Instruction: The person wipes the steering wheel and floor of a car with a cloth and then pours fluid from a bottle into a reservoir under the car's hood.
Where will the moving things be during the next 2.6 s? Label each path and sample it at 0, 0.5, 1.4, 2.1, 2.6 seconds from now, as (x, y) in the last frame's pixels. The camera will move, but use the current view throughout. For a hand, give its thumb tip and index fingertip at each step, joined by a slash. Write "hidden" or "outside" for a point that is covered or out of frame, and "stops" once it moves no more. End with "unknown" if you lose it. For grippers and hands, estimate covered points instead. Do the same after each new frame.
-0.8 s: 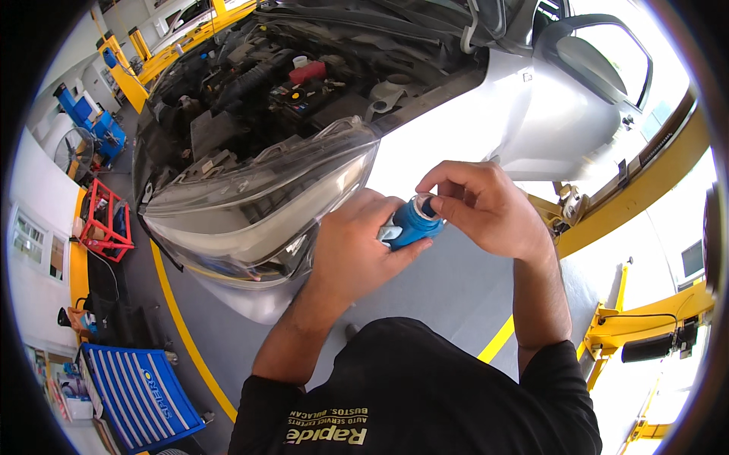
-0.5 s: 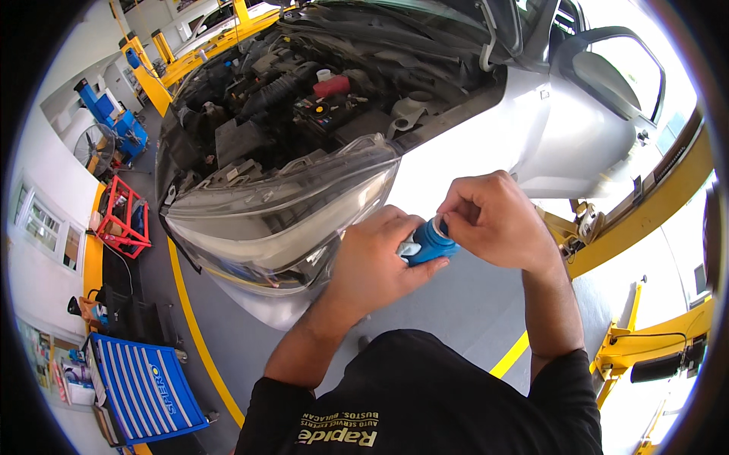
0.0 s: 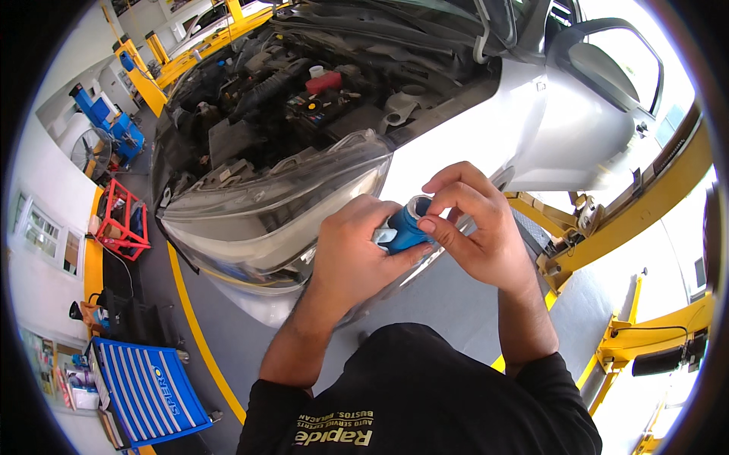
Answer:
blue brake fluid bottle: (407, 230) (371, 210) (289, 46) (330, 42) (348, 44)
light blue cloth: (384, 237) (325, 228) (273, 101) (300, 94) (334, 143)
left hand: (427, 248)/(404, 214) (388, 214)/(352, 174) (299, 58)/(288, 58) (322, 63)/(310, 55) (364, 134)/(353, 113)
right hand: (426, 222)/(431, 211) (400, 227)/(398, 158) (306, 55)/(307, 38) (314, 46)/(332, 34) (332, 47)/(351, 34)

